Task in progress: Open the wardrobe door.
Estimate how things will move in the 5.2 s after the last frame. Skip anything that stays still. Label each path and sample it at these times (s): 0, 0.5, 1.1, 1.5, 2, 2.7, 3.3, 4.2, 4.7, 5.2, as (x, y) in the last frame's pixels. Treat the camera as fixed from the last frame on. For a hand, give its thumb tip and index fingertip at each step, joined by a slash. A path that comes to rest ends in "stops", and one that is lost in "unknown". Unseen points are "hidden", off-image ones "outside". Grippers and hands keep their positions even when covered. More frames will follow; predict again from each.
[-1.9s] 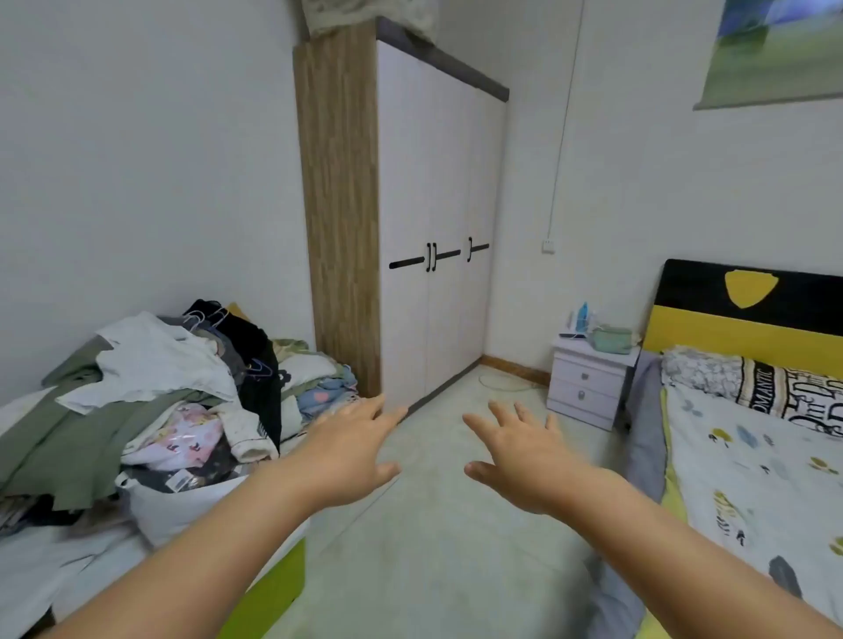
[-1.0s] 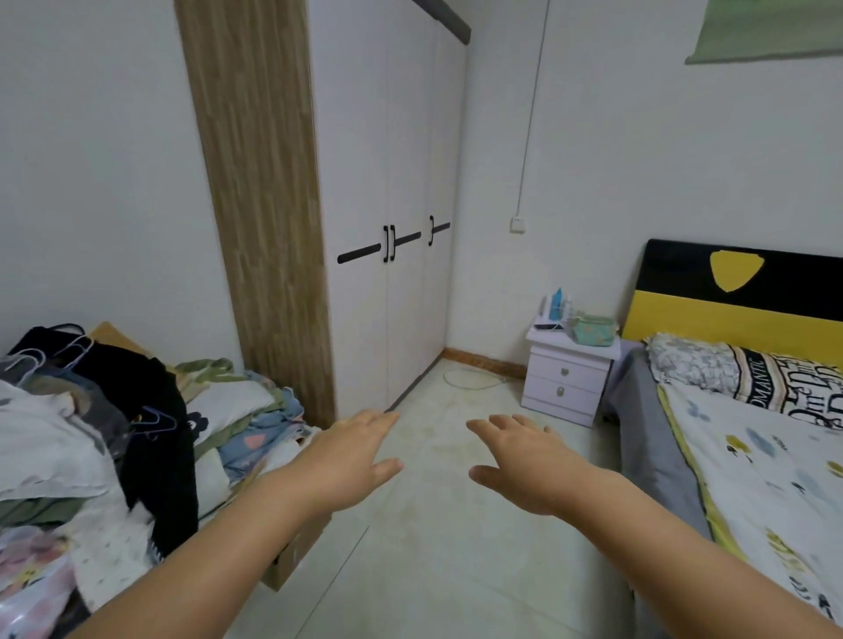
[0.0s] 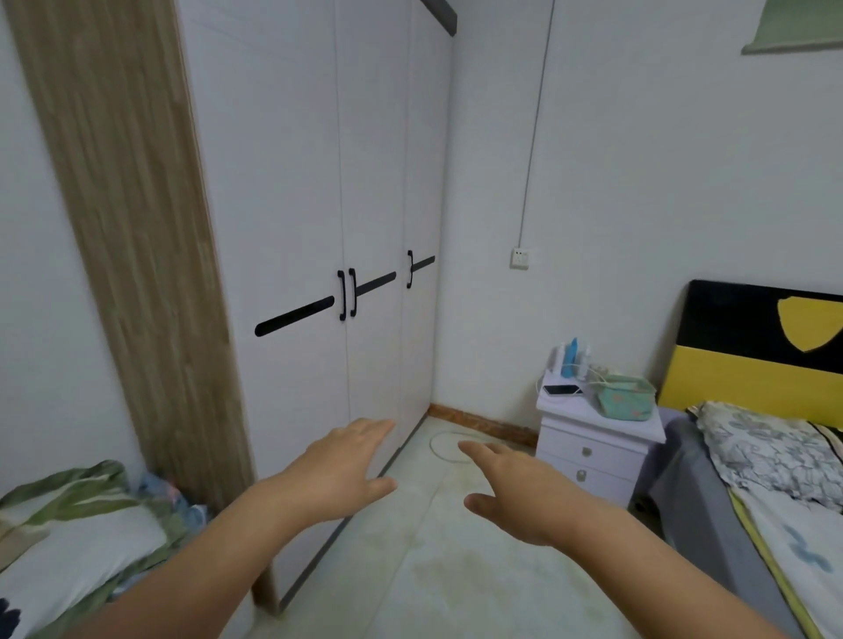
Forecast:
white wardrobe door with purple inner face: (287, 266) (287, 266) (287, 266) (287, 266) (287, 266) (285, 281) (308, 298) (220, 340) (183, 356) (157, 366)
left hand: (402, 473)/(399, 408) (451, 386)/(443, 372) (437, 328)/(427, 317) (389, 304)/(379, 296) (360, 295)/(345, 284) (365, 298)/(361, 288) (400, 323)/(397, 311) (384, 353)/(359, 341) (367, 371)/(346, 357) (393, 359)/(385, 368)
right hand: (459, 490)/(453, 431) (499, 386)/(489, 372) (473, 333)/(463, 325) (421, 303)/(411, 295) (385, 293)/(374, 294) (378, 298)/(365, 294) (412, 319)/(393, 300) (398, 385)/(367, 357) (388, 398)/(353, 367) (402, 365)/(386, 374)

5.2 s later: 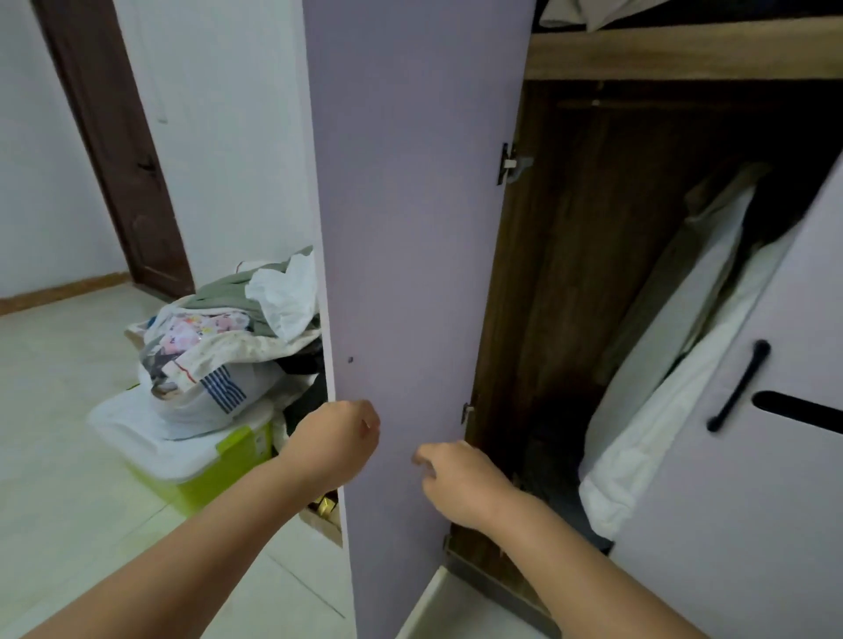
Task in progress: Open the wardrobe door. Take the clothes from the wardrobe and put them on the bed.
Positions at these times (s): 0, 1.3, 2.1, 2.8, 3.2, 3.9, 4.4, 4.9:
white wardrobe door with purple inner face: (757, 448) outside outside outside outside outside outside outside
left hand: (367, 418)/(371, 421) (694, 403)/(687, 376) (686, 427)/(691, 407) outside outside outside outside (783, 393)/(790, 384)
right hand: (426, 467)/(409, 449) (741, 406)/(759, 370) (756, 450)/(776, 420) outside outside outside outside outside

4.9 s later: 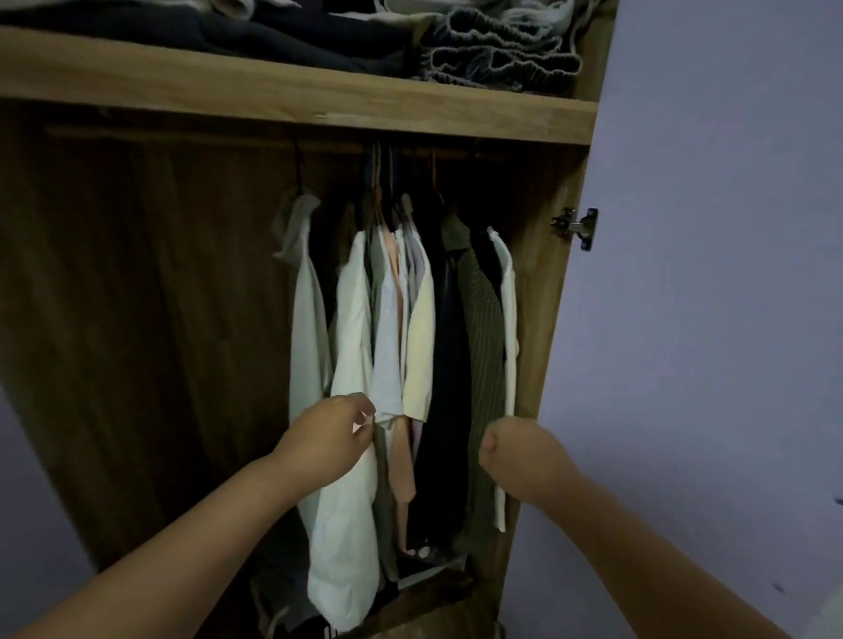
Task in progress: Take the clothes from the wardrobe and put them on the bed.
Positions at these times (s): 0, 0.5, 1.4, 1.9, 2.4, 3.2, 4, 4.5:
pale green zip jacket on a hanger: (307, 362) (307, 362) (301, 317) (312, 305) (300, 302) (346, 434) outside hidden
left hand: (372, 415)/(378, 400) (287, 316)/(291, 296) (246, 255)/(241, 234) (247, 253)/(248, 234) (220, 246)/(220, 227) (248, 264)/(236, 230) (327, 407)/(263, 440) unknown
right hand: (486, 443)/(489, 457) (335, 292)/(325, 290) (291, 245)/(290, 210) (306, 241)/(298, 194) (301, 237)/(302, 191) (438, 358)/(371, 290) outside unknown

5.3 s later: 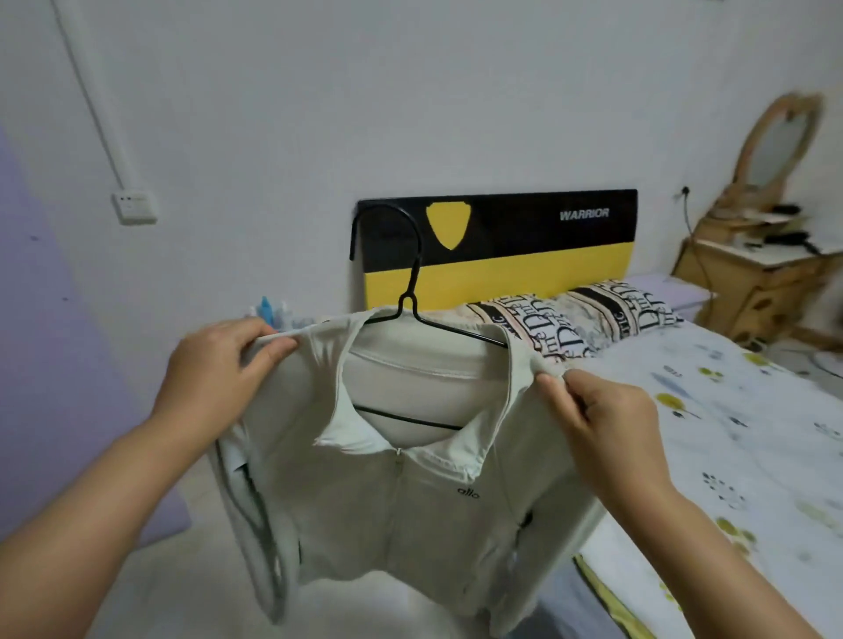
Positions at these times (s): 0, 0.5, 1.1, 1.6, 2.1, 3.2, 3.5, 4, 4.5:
pale green zip jacket on a hanger: (395, 494) outside (762, 557) (712, 455) (693, 491) (648, 534) (648, 534) (648, 534) hidden
left hand: (295, 338)/(280, 348) (568, 405)/(538, 413) (688, 390)/(670, 394) (689, 361)/(676, 363) (677, 417)/(668, 414) (685, 448)/(677, 451) (690, 408)/(686, 412) (614, 322)/(608, 325) (397, 279)/(395, 282)
right hand: (535, 377)/(586, 418) outside outside outside (806, 477)/(813, 492) (753, 501)/(745, 504) (758, 453)/(751, 456) (664, 353)/(654, 353) (442, 292)/(438, 292)

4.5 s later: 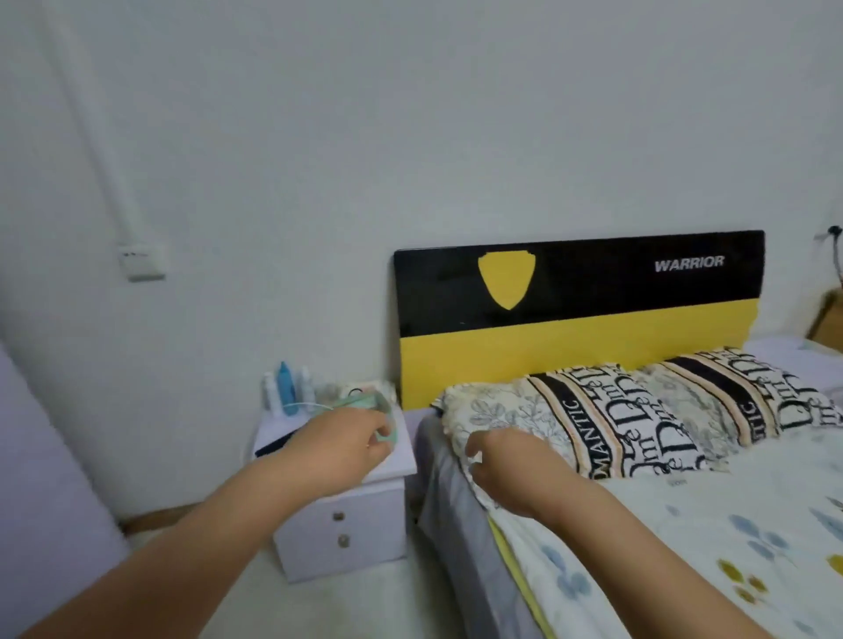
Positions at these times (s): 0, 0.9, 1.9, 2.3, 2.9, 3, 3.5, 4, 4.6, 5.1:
left hand: (395, 434)/(395, 430) outside unknown
right hand: (475, 456)/(470, 446) outside unknown

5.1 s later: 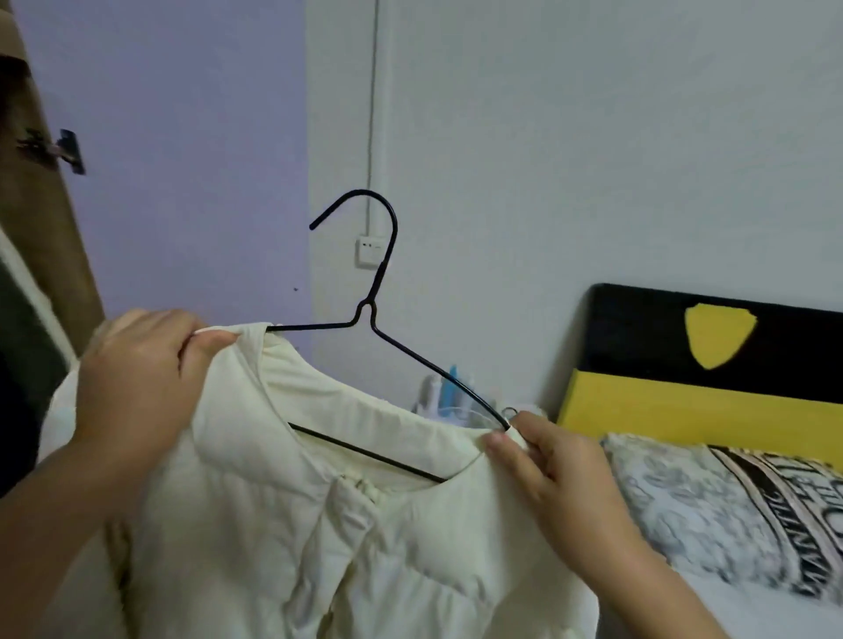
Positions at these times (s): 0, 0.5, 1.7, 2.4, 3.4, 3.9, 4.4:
cream padded jacket on a hanger: (336, 553) outside hidden outside outside stops
left hand: (226, 322)/(199, 352) (615, 496)/(552, 498) outside outside outside outside (828, 552)/(794, 531)
right hand: (485, 438)/(530, 475) outside unknown

